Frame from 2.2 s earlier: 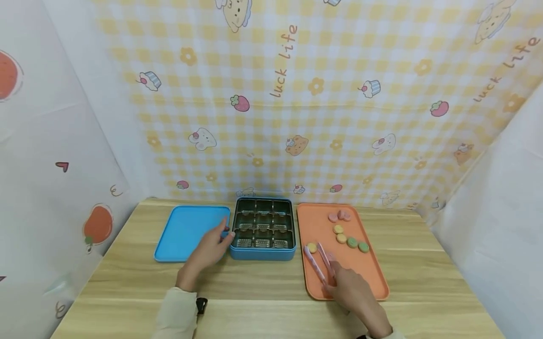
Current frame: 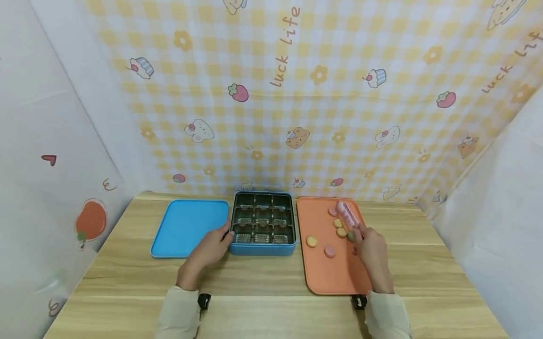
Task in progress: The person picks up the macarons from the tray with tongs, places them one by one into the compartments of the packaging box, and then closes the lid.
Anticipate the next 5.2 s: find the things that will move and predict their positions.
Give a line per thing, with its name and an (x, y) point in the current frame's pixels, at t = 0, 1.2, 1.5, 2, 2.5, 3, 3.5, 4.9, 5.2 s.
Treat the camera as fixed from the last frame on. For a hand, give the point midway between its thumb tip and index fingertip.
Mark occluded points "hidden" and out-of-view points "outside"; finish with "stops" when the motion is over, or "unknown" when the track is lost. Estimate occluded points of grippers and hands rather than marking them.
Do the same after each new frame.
pink tongs: (350, 219) (284, 207) (271, 208) (264, 207) (270, 205) (307, 211) (342, 217) (335, 211) (324, 205)
pink macaron: (342, 207) (266, 196) (252, 197) (245, 207) stops
pink macaron: (333, 211) (333, 211) (333, 211) (333, 211) (333, 211) (333, 211) (333, 211) (324, 199) (312, 193)
right hand: (352, 233) (291, 217) (276, 214) (268, 213) (275, 212) (311, 223) (346, 225) (339, 217) (326, 217)

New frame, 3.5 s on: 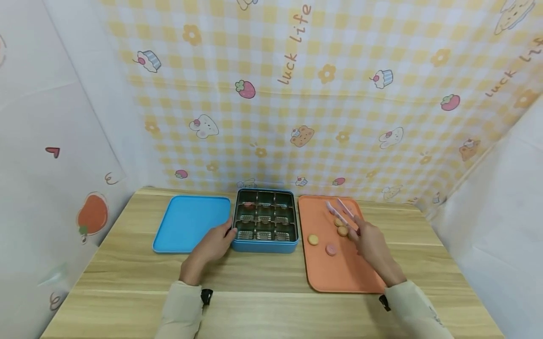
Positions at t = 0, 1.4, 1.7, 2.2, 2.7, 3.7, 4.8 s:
pink tongs: (344, 216) (338, 210) (328, 204) (306, 203) (289, 207) (281, 211) (295, 209)
pink macaron: (334, 210) (327, 198) (315, 191) (294, 191) (277, 195) (268, 202) (266, 203)
right hand: (348, 224) (341, 216) (329, 215) (309, 210) (293, 215) (283, 217) (302, 216)

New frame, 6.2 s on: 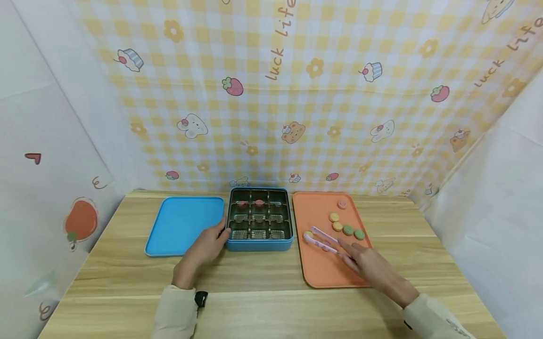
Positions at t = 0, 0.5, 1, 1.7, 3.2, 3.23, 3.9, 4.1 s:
pink tongs: (327, 242) (326, 243) (327, 232) (318, 211) (293, 206) stops
yellow macaron: (309, 235) (308, 235) (310, 223) (301, 198) (278, 196) (278, 196) (277, 203) (277, 203)
right hand: (337, 251) (336, 251) (337, 239) (324, 217) (296, 211) (296, 211) (298, 212) (301, 213)

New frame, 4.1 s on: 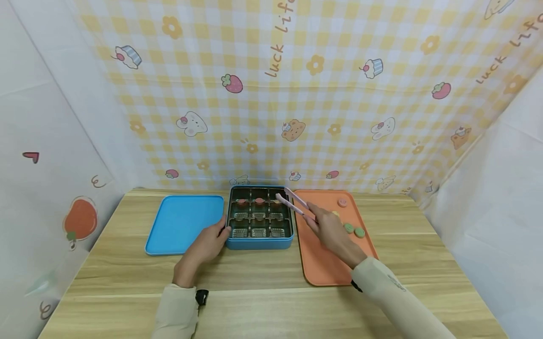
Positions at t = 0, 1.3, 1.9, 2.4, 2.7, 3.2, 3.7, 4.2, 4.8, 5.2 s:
pink tongs: (297, 204) (338, 243) (347, 250) (347, 250) (346, 251) (336, 245) (324, 234) (306, 224) (290, 217) (278, 217)
pink macaron: (326, 245) (326, 245) (326, 245) (328, 243) (328, 243) (319, 235) (307, 223) (289, 213) (274, 206) (262, 207)
right hand: (301, 212) (348, 250) (357, 258) (357, 258) (356, 259) (347, 254) (334, 242) (315, 233) (298, 223) (286, 224)

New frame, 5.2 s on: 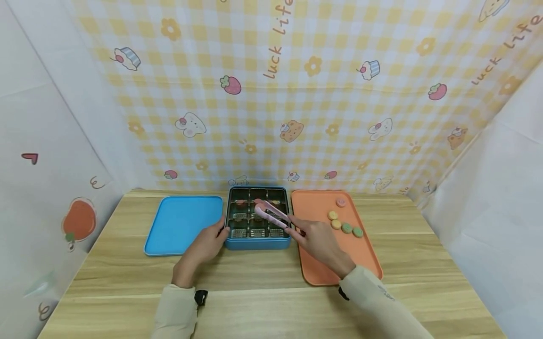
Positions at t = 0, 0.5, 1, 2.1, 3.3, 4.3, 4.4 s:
pink tongs: (277, 218) (263, 218) (256, 219) (255, 220) (322, 205) (352, 214) (352, 214)
pink macaron: (260, 207) (246, 209) (239, 211) (237, 218) stops
right hand: (284, 224) (269, 224) (262, 225) (260, 227) (324, 211) (356, 225) (355, 226)

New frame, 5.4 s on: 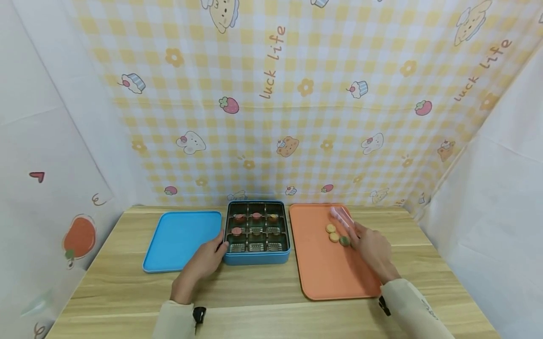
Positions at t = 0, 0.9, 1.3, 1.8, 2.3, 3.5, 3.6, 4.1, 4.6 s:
pink tongs: (345, 222) (328, 218) (322, 218) (314, 221) (305, 225) (282, 232) (281, 232) (276, 235) (274, 236)
pink macaron: (336, 212) (319, 207) (312, 208) (302, 210) (292, 214) (268, 222) (265, 223) (260, 225) (259, 226)
right hand: (348, 230) (333, 227) (326, 228) (319, 230) (309, 234) (288, 241) (286, 241) (280, 243) (278, 244)

